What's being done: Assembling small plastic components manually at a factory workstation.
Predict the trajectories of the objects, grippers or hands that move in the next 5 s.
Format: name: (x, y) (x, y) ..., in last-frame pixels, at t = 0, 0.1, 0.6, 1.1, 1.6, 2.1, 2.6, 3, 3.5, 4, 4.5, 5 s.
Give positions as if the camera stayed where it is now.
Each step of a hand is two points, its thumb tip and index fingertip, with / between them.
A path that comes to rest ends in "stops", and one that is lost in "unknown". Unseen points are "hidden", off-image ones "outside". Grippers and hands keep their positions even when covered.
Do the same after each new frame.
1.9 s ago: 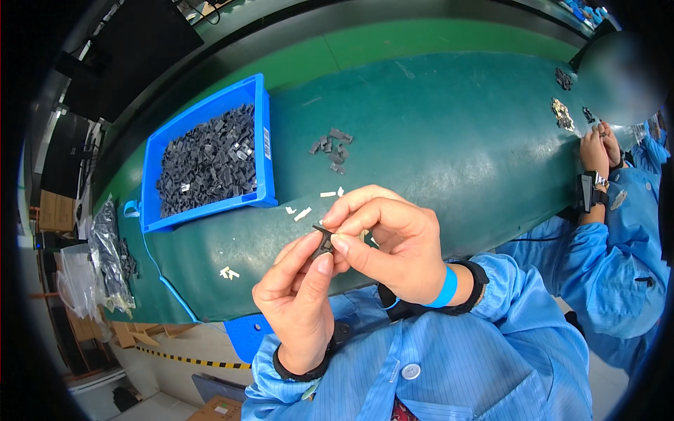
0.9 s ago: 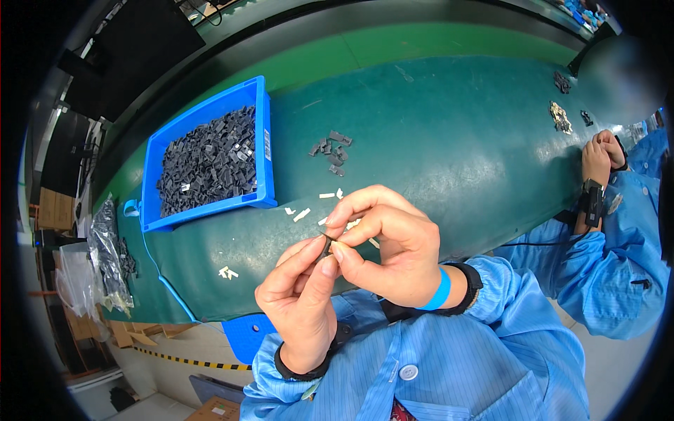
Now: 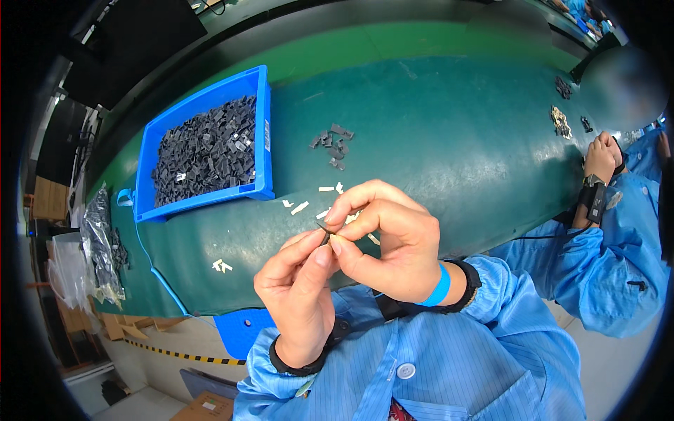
small black plastic housing: (325, 237) (326, 240) (318, 248) (323, 253) (329, 258) (336, 264) (348, 258) (342, 258) (332, 230) (137, 216) hidden hidden
left hand: (316, 253)/(315, 227) (315, 254)/(314, 231) (306, 262)/(310, 242) (308, 235)/(310, 215) (312, 260)/(307, 229) (334, 288)/(326, 262) (344, 273)/(337, 241) (347, 267)/(345, 236) (314, 246)/(325, 228) (142, 236)/(123, 212) (177, 241)/(167, 226) (226, 273)/(211, 259)
right hand: (339, 241)/(349, 239) (340, 245)/(348, 243) (334, 250)/(335, 247) (324, 238)/(330, 236) (336, 258)/(341, 254) (352, 260)/(355, 238) (370, 256)/(370, 258) (354, 264)/(363, 264) (341, 246)/(345, 233) unknown

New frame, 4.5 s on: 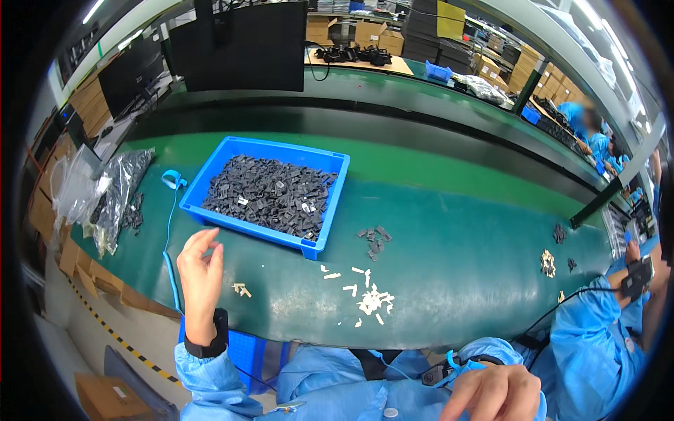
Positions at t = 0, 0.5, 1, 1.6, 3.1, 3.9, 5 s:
flexible adhesive circuit strip: hidden hidden (230, 282) (280, 277) hidden (342, 311) (361, 302)
left hand: (217, 248)/(216, 230) (236, 296)/(229, 279) (236, 285)/(232, 280) (277, 280)/(269, 254) (350, 304)/(352, 301) (339, 318)/(344, 315) (350, 304)/(356, 299)
right hand: outside (390, 308)/(385, 305) (365, 313)/(358, 308) (326, 299)/(327, 288) (367, 316)/(372, 306) (374, 281)/(377, 279) (374, 306)/(374, 302)

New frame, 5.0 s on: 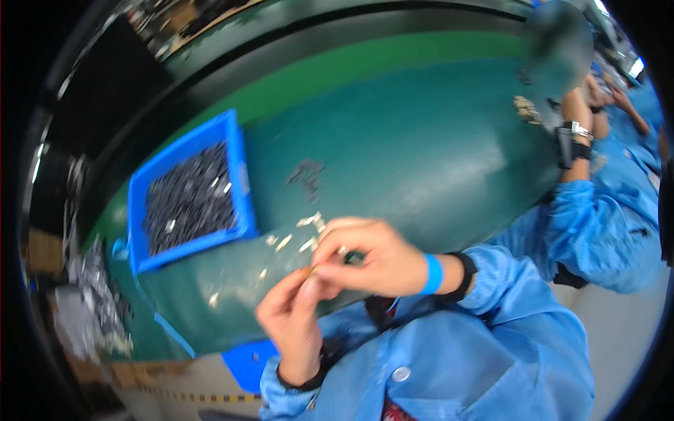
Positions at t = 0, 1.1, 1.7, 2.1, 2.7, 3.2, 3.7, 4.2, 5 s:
flexible adhesive circuit strip: (309, 272) (307, 260) (245, 286) (280, 287) (305, 287) (364, 187) (399, 177) (411, 193) hidden
left hand: (299, 280)/(306, 267) (296, 278)/(304, 262) (246, 294)/(245, 284) (281, 294)/(278, 292) (305, 296)/(318, 295) (303, 247)/(285, 226) (311, 205)/(287, 201) (296, 202)/(288, 195) (259, 190)/(256, 179)
right hand: (321, 271)/(320, 267) (321, 270)/(314, 265) (312, 227)/(312, 225) (316, 225)/(311, 222) (320, 283)/(321, 280) (382, 187)/(383, 187) (410, 180)/(406, 184) (421, 194)/(414, 199) (437, 174)/(434, 178)

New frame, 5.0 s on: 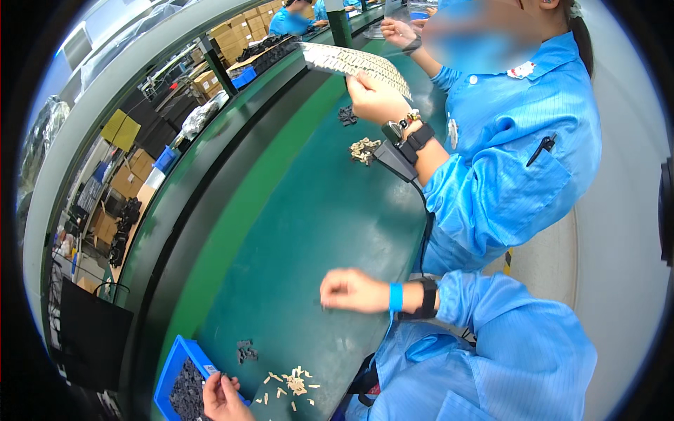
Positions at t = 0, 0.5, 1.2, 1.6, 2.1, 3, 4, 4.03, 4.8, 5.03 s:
flexible adhesive circuit strip: hidden hidden hidden (250, 389) (248, 392) (274, 409) (276, 408) (276, 408) hidden hidden
small black plastic housing: (222, 376) hidden hidden hidden (283, 419) (279, 416) (281, 416) (281, 416) (284, 414) (289, 413)
left hand: (224, 380)/(219, 374) outside/(233, 415) outside/(261, 420) (291, 420)/(271, 408) (293, 420)/(276, 412) (291, 418)/(272, 410) (291, 418)/(272, 410) (290, 418)/(271, 410) (292, 418)/(274, 403) (297, 414)/(273, 400)
right hand: (324, 294)/(326, 295) (294, 303)/(294, 296) outside (285, 411)/(253, 389) (286, 415)/(254, 390) (281, 408)/(280, 409) (284, 409)/(282, 405) (283, 409)/(282, 404) (283, 409)/(288, 409) (286, 409)/(294, 406)

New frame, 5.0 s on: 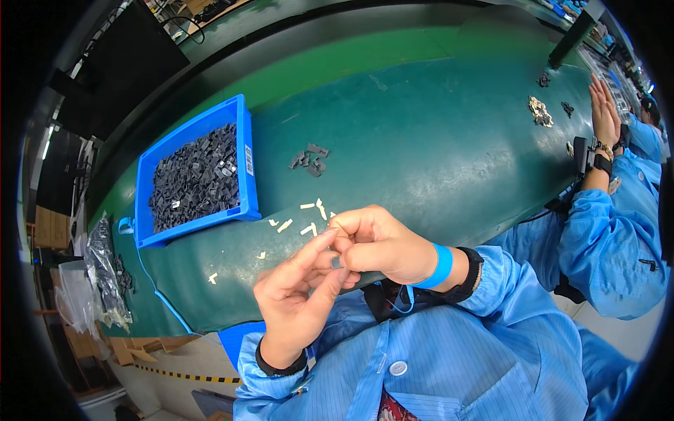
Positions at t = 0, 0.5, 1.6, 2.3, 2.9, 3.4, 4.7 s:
small black plastic housing: (337, 262) (321, 246) hidden hidden hidden hidden hidden
flexible adhesive circuit strip: (213, 279) (213, 279) (213, 279) (237, 276) (271, 272) (318, 261) (324, 260)
left hand: (341, 269)/(333, 233) (312, 259)/(318, 237) (195, 284)/(185, 273) (217, 281)/(213, 276) (269, 278)/(259, 253) (307, 266)/(306, 257) (331, 268)/(331, 261)
right hand: (340, 254)/(352, 257) (331, 241)/(331, 250) (394, 205)/(407, 199) (355, 253)/(366, 247) (317, 286)/(312, 267) (331, 262)/(330, 255) (350, 264)/(342, 253)

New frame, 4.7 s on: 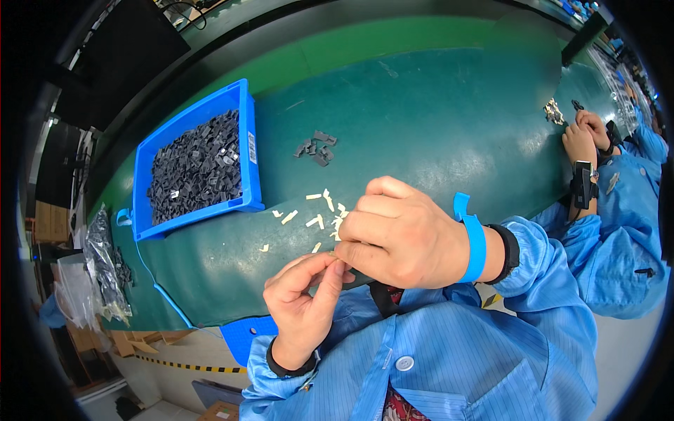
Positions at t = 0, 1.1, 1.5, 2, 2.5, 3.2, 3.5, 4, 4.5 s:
flexible adhesive circuit strip: (334, 256) (304, 251) hidden hidden hidden hidden hidden hidden (302, 261)
left hand: (340, 264)/(340, 256) (305, 260)/(312, 253) (315, 263)/(320, 253) (313, 256)/(312, 240) (289, 252)/(285, 237) (280, 248)/(278, 235) (286, 243)/(285, 231) (280, 260)/(280, 250) (296, 275)/(290, 257)
right hand: (361, 260)/(354, 248) (331, 241)/(323, 229) (320, 255)/(322, 252) (331, 265)/(334, 255) (370, 222)/(365, 200) (653, 144)/(651, 135) (643, 100)/(621, 81) (515, 119)/(503, 109) (329, 266)/(328, 261)

